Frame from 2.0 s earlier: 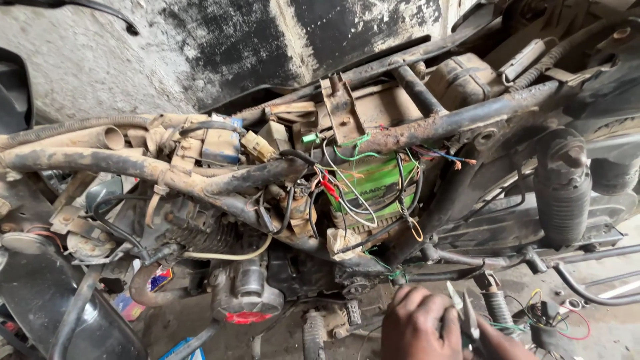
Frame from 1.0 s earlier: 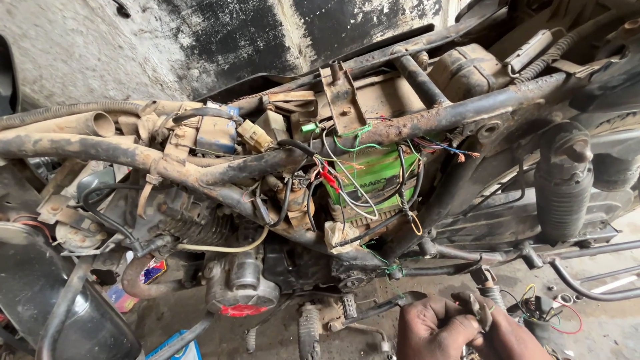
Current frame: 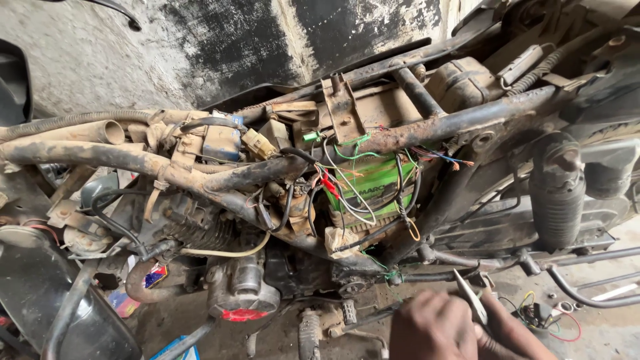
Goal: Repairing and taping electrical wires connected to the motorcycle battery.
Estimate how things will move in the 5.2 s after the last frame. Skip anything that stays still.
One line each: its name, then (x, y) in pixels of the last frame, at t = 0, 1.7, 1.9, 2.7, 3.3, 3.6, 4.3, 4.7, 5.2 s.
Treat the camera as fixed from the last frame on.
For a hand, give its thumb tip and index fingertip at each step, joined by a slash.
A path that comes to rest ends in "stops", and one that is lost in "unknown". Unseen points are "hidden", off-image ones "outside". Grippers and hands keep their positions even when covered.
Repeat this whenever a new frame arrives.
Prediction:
thin green wire: hidden (392, 256) (421, 270) (447, 284) (446, 270) (433, 222) (418, 207) (416, 192) (414, 170)
wire bundle with bare copper ends: (440, 156) (440, 156) (440, 156) (440, 156) (440, 156) (440, 156) (438, 168) (437, 175) (436, 154)
left hand: (467, 314)/(460, 313) (393, 270)/(396, 264) (416, 279)/(417, 273) (445, 291)/(442, 285) (442, 279)/(444, 277) (422, 228)/(426, 227) (418, 216)/(412, 214) (421, 161)/(424, 145) (427, 149)/(430, 139)

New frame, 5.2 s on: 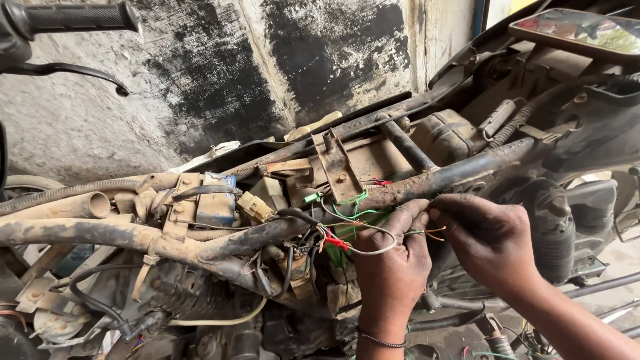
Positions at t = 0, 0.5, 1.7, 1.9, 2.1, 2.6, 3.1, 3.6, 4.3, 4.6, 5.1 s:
thin green wire: (415, 233) (412, 234) (412, 234) (412, 232) (412, 229) (411, 230) (415, 224) (420, 219) stops
wire bundle with bare copper ends: (433, 215) (434, 207) (425, 211) (426, 210) (427, 208) (430, 209) (427, 210) (424, 204) (419, 205) stops
left hand: (425, 213)/(426, 203) (419, 210)/(421, 206) (425, 221)/(420, 204) (424, 209)/(422, 203) (421, 207)/(419, 209) (434, 209)/(419, 215) (422, 239)/(408, 219) (421, 223)/(426, 227) stops
right hand: (442, 216)/(434, 204) (442, 219)/(444, 192) (440, 211)/(434, 193) (441, 213)/(433, 196) (443, 212)/(437, 196) (444, 213)/(436, 196) (441, 212)/(435, 198) (440, 207)/(439, 194) (439, 209)/(436, 198) stops

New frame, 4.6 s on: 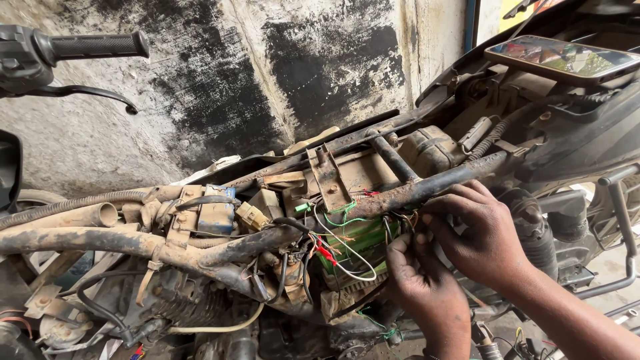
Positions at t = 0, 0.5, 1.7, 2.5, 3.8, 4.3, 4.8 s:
thin green wire: (414, 230) (412, 231) hidden hidden (443, 274) (458, 273) (464, 276)
left hand: (421, 237)/(421, 236) (417, 238)/(419, 237) (414, 231)/(412, 218) (407, 229)/(409, 214) (408, 232)/(405, 232) (416, 232)/(416, 224) (420, 232)/(427, 223)
right hand: (430, 221)/(427, 210) (431, 222)/(426, 211) (439, 224)/(387, 211) (428, 226)/(411, 218) (416, 238)/(397, 226) (428, 239)/(385, 220) (419, 236)/(428, 231)

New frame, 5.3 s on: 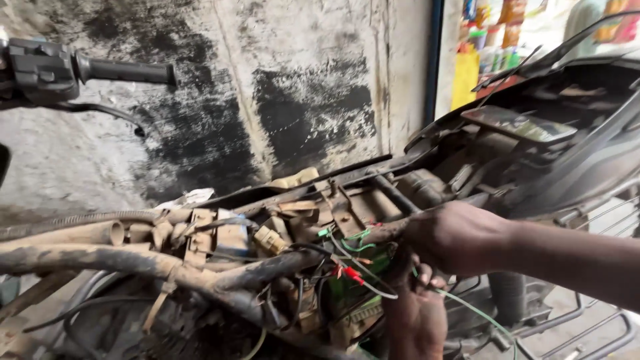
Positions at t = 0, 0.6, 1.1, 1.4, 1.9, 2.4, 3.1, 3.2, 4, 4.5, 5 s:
thin green wire: (442, 292) (437, 294) (438, 296) (437, 297) (436, 298) (436, 299) (437, 302) (437, 302) (437, 305) (440, 306) (447, 304)
left hand: (406, 255)/(408, 259) (400, 258)/(402, 260) (397, 269)/(406, 263) unknown
right hand: (416, 257)/(416, 250) (419, 253)/(410, 244) (424, 256)/(416, 243) (426, 242)/(429, 238) (432, 256)/(426, 246) (435, 254)/(421, 243) (436, 238)/(434, 241) (430, 247)/(427, 240) (430, 264)/(415, 252) (421, 256)/(436, 261) (425, 274)/(423, 266)

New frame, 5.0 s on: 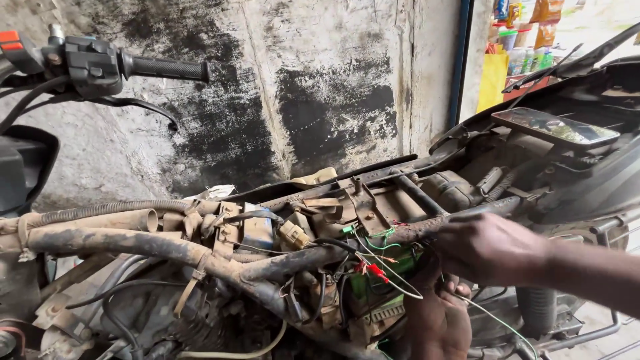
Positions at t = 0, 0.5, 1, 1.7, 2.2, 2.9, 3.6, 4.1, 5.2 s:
green-handled needle-nose pliers: hidden hidden hidden hidden hidden (536, 306) (477, 239) (469, 236) (479, 243)
thin green wire: (466, 299) (447, 297) (457, 281) (461, 308) (458, 316) (457, 312) (464, 308) (461, 306) (467, 309)
wire bundle with bare copper ends: hidden (435, 247) (447, 233) (454, 259) (449, 259) (449, 255) (451, 255) (450, 253) (453, 257)
left hand: (431, 262)/(435, 260) (414, 251)/(419, 254) (420, 242)/(426, 238) (429, 266)/(432, 265) (424, 265)/(426, 263) (434, 261)/(435, 259) (434, 259)/(438, 256) (430, 258)/(434, 254) (439, 261)/(439, 258)
right hand: (443, 267)/(442, 259) (527, 342)/(527, 341) outside (463, 283)/(457, 267) (462, 288)/(453, 270) (566, 309)/(536, 287) (552, 258)/(468, 212) (567, 270)/(469, 213) (568, 273)/(490, 223)

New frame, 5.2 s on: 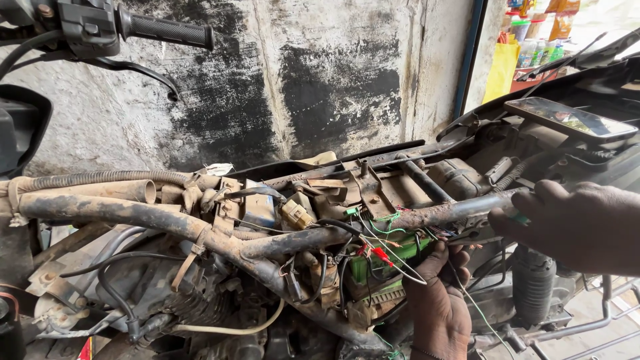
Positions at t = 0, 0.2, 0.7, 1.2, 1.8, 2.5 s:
green-handled needle-nose pliers: (480, 231) (475, 230) (477, 229) (475, 231) (483, 248) (476, 228)
right hand: (566, 262)/(492, 211) (562, 268)/(481, 208) (548, 233)/(480, 204) (546, 237)/(482, 207) (538, 261)/(498, 235) (535, 233)/(473, 201)

